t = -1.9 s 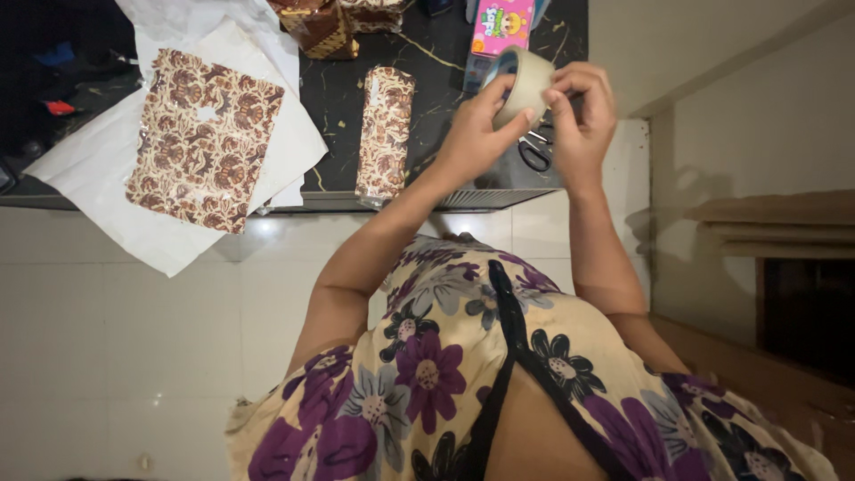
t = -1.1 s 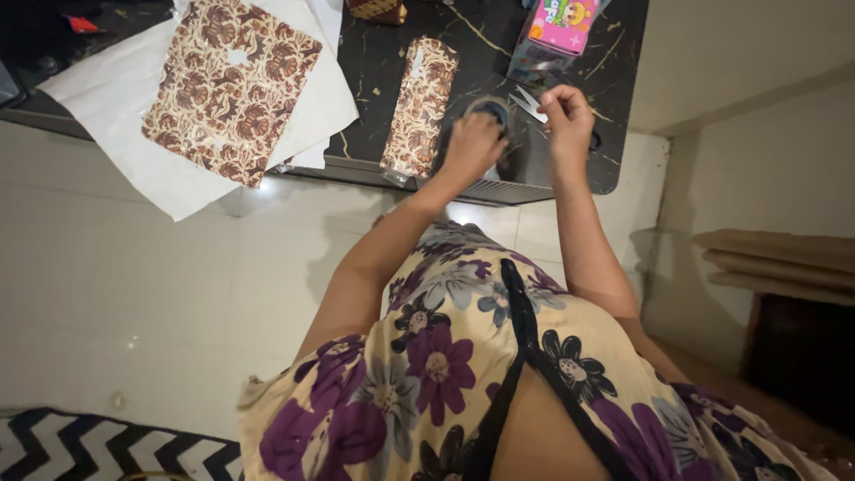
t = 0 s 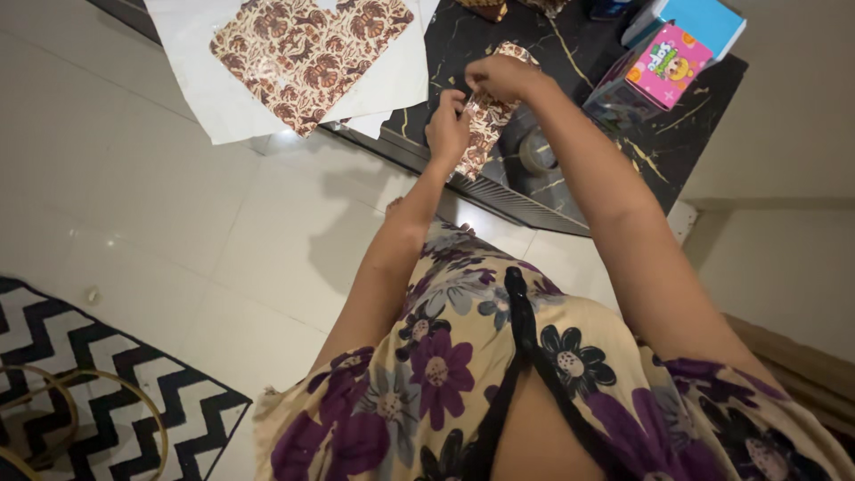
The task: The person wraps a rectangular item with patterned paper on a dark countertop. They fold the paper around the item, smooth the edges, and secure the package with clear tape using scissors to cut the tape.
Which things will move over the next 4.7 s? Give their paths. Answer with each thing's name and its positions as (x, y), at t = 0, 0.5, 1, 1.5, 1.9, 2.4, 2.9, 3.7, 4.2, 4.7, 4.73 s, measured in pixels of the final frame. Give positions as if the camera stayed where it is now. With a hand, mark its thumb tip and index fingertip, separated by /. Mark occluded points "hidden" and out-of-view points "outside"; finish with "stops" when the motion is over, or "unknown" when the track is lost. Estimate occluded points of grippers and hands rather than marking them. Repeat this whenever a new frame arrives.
roll of clear tape: (538, 150) (538, 150) (538, 150) (538, 150) (550, 138) (599, 93) (618, 92) (615, 132) (576, 150) (562, 150) (561, 151)
left hand: (469, 111)/(459, 97) (469, 111)/(457, 98) (466, 111)/(470, 97) (480, 102)/(473, 80) (548, 172)/(547, 151) (590, 139)/(588, 113) (614, 146)/(611, 122) (634, 129)/(628, 132) (602, 133)/(596, 140) (576, 135)/(575, 146) (576, 136)/(575, 146)
right hand: (480, 91)/(479, 90) (474, 95)/(469, 91) (474, 96)/(477, 72) (517, 84)/(520, 63) (605, 99)/(606, 91) (652, 133)/(673, 105) (641, 130)/(659, 122) (661, 120)/(669, 118) (663, 110)/(669, 109) (630, 81)/(642, 79) (629, 81)/(644, 77)

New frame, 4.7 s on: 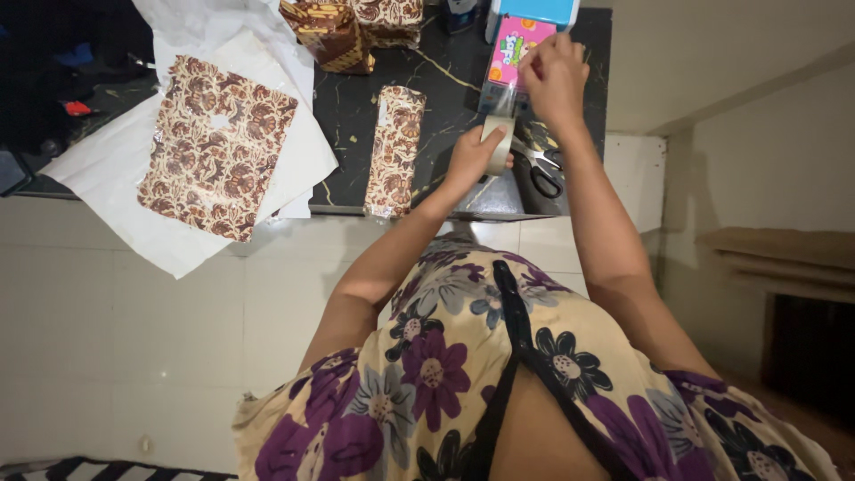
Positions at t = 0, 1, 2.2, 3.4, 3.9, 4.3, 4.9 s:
roll of clear tape: (497, 144) (479, 123) (484, 112) (477, 175) (465, 132) (465, 126) (485, 116)
black-handled scissors: (537, 160) (541, 145) (530, 83) (511, 112) (513, 125) stops
pink cartoon-printed box: (516, 56) (516, 56) (516, 56) (516, 56) (514, 33) (490, 46) (500, 53)
left hand: (501, 128)/(506, 136) (482, 92)/(486, 87) (491, 74)/(491, 82) (506, 157)/(504, 156) (478, 101)/(480, 104) (475, 103)/(474, 93) (498, 110)/(486, 80)
right hand: (523, 64)/(535, 55) (551, 169)/(564, 162) (533, 107)/(543, 111) (523, 135)/(536, 116) (513, 31)/(552, 12) (496, 75)/(502, 21) (493, 85)/(500, 85)

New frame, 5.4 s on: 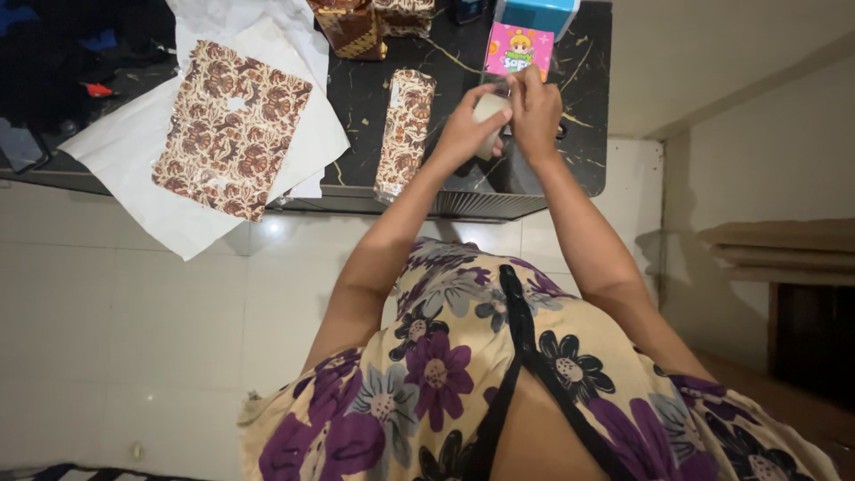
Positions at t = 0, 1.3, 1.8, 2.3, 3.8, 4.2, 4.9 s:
roll of clear tape: (490, 123) (480, 125) (471, 123) (470, 124) (477, 143) (480, 177) (499, 141)
black-handled scissors: (558, 131) (558, 131) (531, 165) (546, 151) (503, 107) (504, 132) (504, 149)
left hand: (506, 112)/(494, 90) (487, 100)/(481, 89) (477, 93)/(473, 87) (475, 93)/(474, 89) (487, 107)/(487, 113) (499, 151)/(502, 150) (510, 144)/(498, 105)
right hand: (510, 77)/(517, 84) (550, 128)/(552, 113) (565, 181)/(564, 167) (562, 171)/(573, 174) (515, 129)/(530, 122) (522, 156)/(533, 134) (513, 118)/(517, 118)

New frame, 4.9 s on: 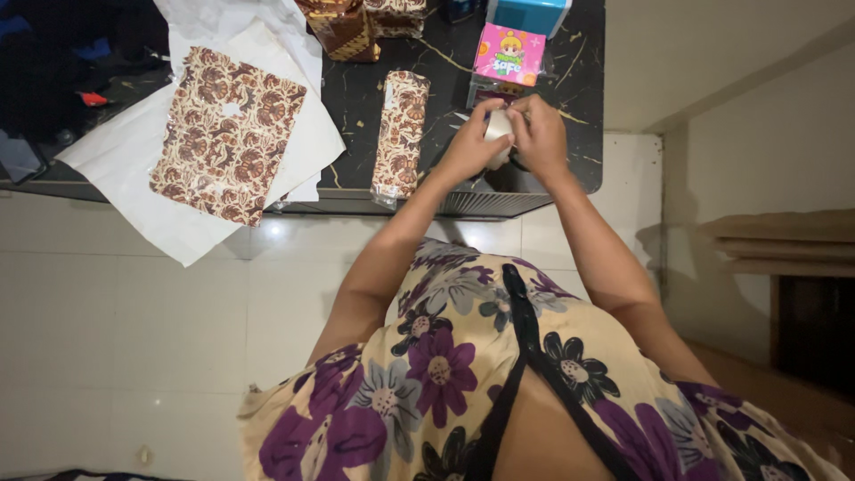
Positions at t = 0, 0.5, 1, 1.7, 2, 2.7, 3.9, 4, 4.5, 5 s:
roll of clear tape: (498, 136) (496, 148) (513, 164) (514, 136) (502, 150) (502, 146) (488, 142) stops
black-handled scissors: (506, 138) (506, 155) (506, 155) (506, 155) (506, 155) (506, 155) (538, 133) (531, 129) (511, 117) (503, 115)
left hand: (509, 140)/(497, 101) (493, 109)/(484, 97) (505, 49)/(486, 43) (522, 146)/(519, 143) (511, 130)/(507, 141) (511, 129)/(496, 141) (489, 107)/(491, 112) (489, 107)/(491, 112) (488, 107)/(489, 116) (496, 117)/(499, 124)
right hand: (512, 113)/(517, 113) (528, 115)/(532, 114) (539, 126)/(542, 125) (540, 86)/(541, 88) (523, 86)/(529, 85) (542, 82)/(553, 64) (551, 144)/(565, 140) (545, 139)/(558, 131) (530, 131)/(546, 121) (521, 135)/(535, 114)

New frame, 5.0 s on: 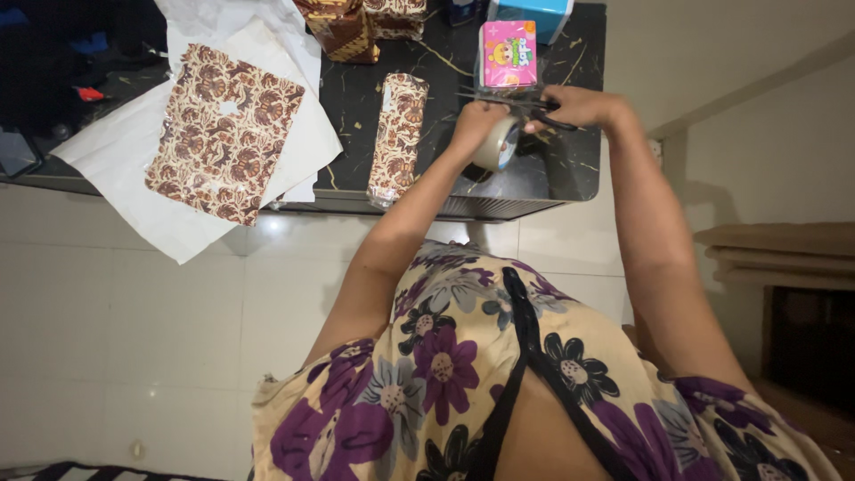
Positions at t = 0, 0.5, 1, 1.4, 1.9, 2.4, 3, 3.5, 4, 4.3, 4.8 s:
roll of clear tape: (497, 143) (486, 188) (470, 137) (476, 128) (494, 128) (490, 146) (488, 135) (488, 127) (498, 129) (496, 135) (498, 148)
black-handled scissors: (518, 103) (525, 134) (527, 151) stops
pink cartoon-printed box: (509, 59) (509, 59) (506, 60) (494, 69) stops
left hand: (506, 112)/(508, 118) (506, 163)/(507, 165) (479, 110)/(479, 106) (482, 113)/(480, 97) (506, 131)/(492, 98) (500, 144)/(484, 99) (499, 139)/(474, 89) (495, 136)/(468, 80) (509, 144)/(485, 82) (507, 128)/(479, 83) (509, 130)/(494, 106)
right hand: (531, 130)/(545, 110) (551, 158)/(557, 133) (491, 57)/(538, 20) (498, 84)/(497, 41) (502, 104)/(511, 104) (533, 90)/(531, 86) (516, 115)/(512, 111) (482, 164)/(488, 138) (514, 105)/(519, 104) (517, 103)/(523, 104) (522, 85)/(526, 85)

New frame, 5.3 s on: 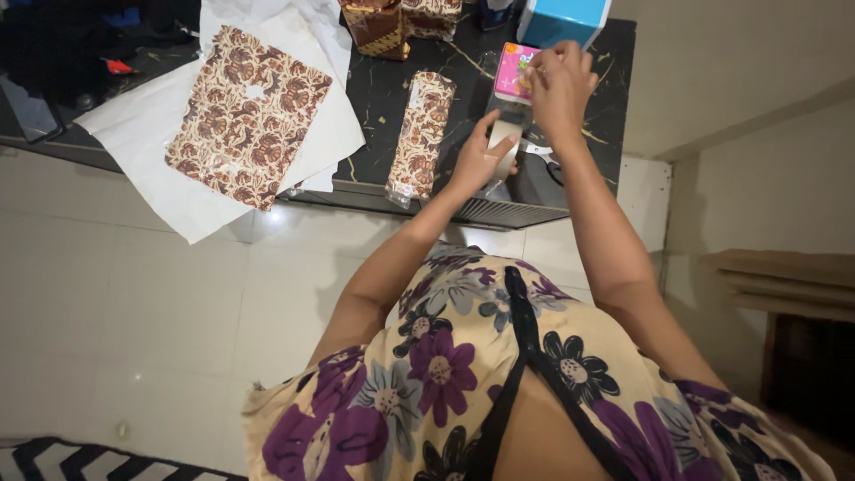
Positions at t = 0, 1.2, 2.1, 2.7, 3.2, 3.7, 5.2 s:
roll of clear tape: (504, 148) (478, 137) (482, 138) (486, 188) (512, 183) (540, 105) hidden
black-handled scissors: (541, 151) (551, 148) (521, 106) (508, 128) (545, 154) (565, 148) (565, 148)
pink cartoon-printed box: (521, 75) (521, 75) (521, 75) (521, 75) (521, 75) (521, 75) (540, 68)
left hand: (514, 139)/(498, 111) (484, 105)/(486, 107) (489, 104)/(490, 110) (505, 167)/(507, 166) (528, 182)/(545, 140) (555, 129)/(576, 109) (545, 108)/(553, 60)
right hand: (527, 72)/(534, 65) (558, 170)/(568, 182) (528, 132)/(540, 131) (528, 161)/(539, 136) (566, 173)/(569, 152) (596, 112)/(593, 105) (557, 107)/(559, 108)

